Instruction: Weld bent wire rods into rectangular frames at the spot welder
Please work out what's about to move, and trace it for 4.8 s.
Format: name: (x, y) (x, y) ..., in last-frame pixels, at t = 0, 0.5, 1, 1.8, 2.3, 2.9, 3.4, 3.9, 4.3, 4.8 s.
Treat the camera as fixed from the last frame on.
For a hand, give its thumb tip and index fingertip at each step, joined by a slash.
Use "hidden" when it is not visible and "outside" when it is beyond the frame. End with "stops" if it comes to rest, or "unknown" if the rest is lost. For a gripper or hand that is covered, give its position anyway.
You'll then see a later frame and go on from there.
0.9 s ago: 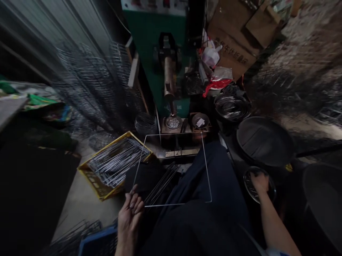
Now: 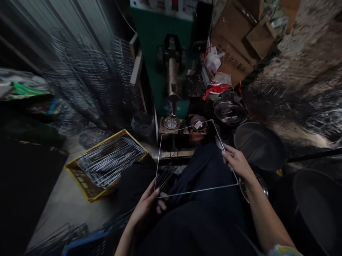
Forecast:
rectangular wire frame: (193, 160) (191, 160) (193, 168) (185, 171) (187, 168) (191, 165) (185, 162) (180, 158) (180, 158) (182, 157)
straight wire rod: hidden hidden hidden hidden hidden hidden (185, 143) (180, 159) (181, 155) (183, 154)
left hand: (163, 189)/(158, 178) (161, 191)/(155, 176) (162, 197)/(158, 180) (157, 192)/(153, 179) unknown
right hand: (222, 152)/(221, 144) (222, 155)/(221, 148) (203, 134)/(202, 131) (202, 134)/(202, 132) (243, 149)/(246, 151) (245, 147)/(245, 144) (198, 168)/(191, 163) (190, 197)/(182, 175) (191, 190)/(182, 170) (194, 191)/(183, 172)

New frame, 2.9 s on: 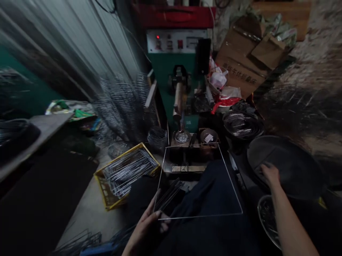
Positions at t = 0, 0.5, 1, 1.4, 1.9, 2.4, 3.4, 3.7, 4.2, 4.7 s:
rectangular wire frame: (195, 182) (188, 178) (182, 175) (183, 174) (185, 173) (184, 171) (183, 164) (178, 136) (171, 119) (170, 116)
straight wire rod: hidden (187, 159) (182, 175) (184, 171) (186, 170) (186, 168) (185, 162) (178, 136) (173, 118) (171, 115)
left hand: (162, 209)/(160, 193) (157, 210)/(155, 192) (150, 211)/(149, 192) (150, 213)/(148, 193) (150, 213)/(148, 192) (152, 210)/(149, 190) (155, 201)/(152, 181) (156, 164)/(151, 151) (155, 141)/(150, 133) (154, 136)/(149, 129)
right hand: (260, 164)/(261, 161) (198, 186)/(193, 181) (190, 220)/(184, 192) (192, 211)/(184, 188) (195, 213)/(185, 189) (196, 210)/(185, 187) (192, 197)/(186, 177) (185, 160)/(184, 144) (185, 136)/(184, 126) (183, 130)/(183, 122)

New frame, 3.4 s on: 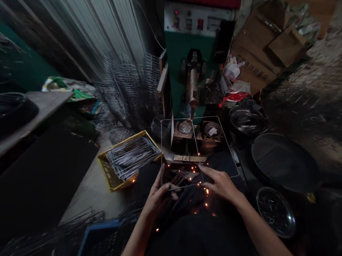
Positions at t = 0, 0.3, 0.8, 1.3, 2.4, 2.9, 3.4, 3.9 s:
rectangular wire frame: (196, 151) (191, 124) (185, 106) (183, 103) (185, 113) (190, 156) (195, 149) (199, 142)
straight wire rod: (198, 149) (192, 123) (186, 106) (184, 102) (187, 113) (196, 161) (198, 151) (200, 142)
left hand: (171, 182)/(164, 165) (169, 149)/(163, 136) (168, 126)/(161, 118) (166, 122)/(160, 115) (166, 137)/(160, 127) (144, 126)/(159, 130) unknown
right hand: (204, 181)/(199, 163) (197, 148)/(197, 132) (197, 124)/(196, 115) (195, 118)/(196, 111) (215, 122)/(215, 126) (233, 169)/(232, 172) (269, 178)/(266, 175) (266, 198)/(263, 200)

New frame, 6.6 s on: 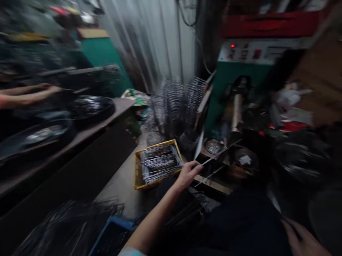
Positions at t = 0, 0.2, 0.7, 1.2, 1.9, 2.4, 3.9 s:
rectangular wire frame: (214, 164) (216, 166) (223, 163) (222, 160) (222, 158) (223, 155) (226, 151)
short metal pin: hidden hidden (227, 162) (228, 157) (227, 155) (227, 152) (232, 148)
left hand: (203, 166)/(204, 170) (206, 166)/(205, 171) (213, 168)/(213, 172) (213, 165)/(214, 169) (213, 163)/(213, 168) (213, 160)/(213, 166) (216, 151)/(214, 156)
right hand: (283, 220)/(281, 218) (297, 233)/(295, 232) (231, 161)/(230, 166) (230, 155)/(229, 160) (229, 154)/(229, 159) (229, 151)/(229, 156) (234, 147)/(233, 151)

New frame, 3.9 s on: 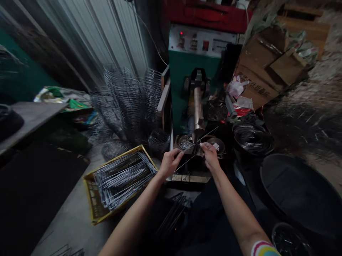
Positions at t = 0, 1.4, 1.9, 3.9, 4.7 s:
rectangular wire frame: (193, 150) (35, 183) hidden hidden hidden
rectangular wire frame: hidden hidden hidden (202, 214) (185, 206)
left hand: (184, 153)/(182, 158) (17, 218)/(35, 215) (96, 203)/(94, 206) (169, 252)/(163, 226) outside/(145, 238)
right hand: (200, 143)/(200, 148) (238, 184)/(241, 183) (229, 180)/(233, 179) (281, 191)/(284, 188) (286, 213)/(285, 194)

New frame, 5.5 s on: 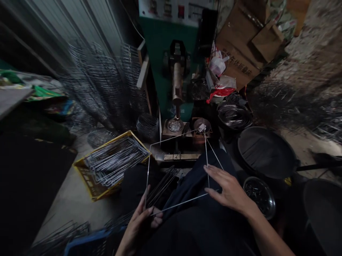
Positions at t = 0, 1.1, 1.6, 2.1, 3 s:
rectangular wire frame: (182, 171) (177, 165) (189, 163) (185, 160) (184, 158)
straight wire rod: (207, 161) (203, 156) (166, 160) (185, 158) (184, 155)
left hand: (155, 205)/(148, 189) (148, 200)/(140, 182) (161, 194)/(153, 179) (157, 193)/(150, 177) (153, 196)/(147, 177)
right hand: (208, 189)/(204, 168) (206, 185)/(201, 168) (181, 205)/(172, 184) (192, 198)/(184, 176) (194, 195)/(184, 176)

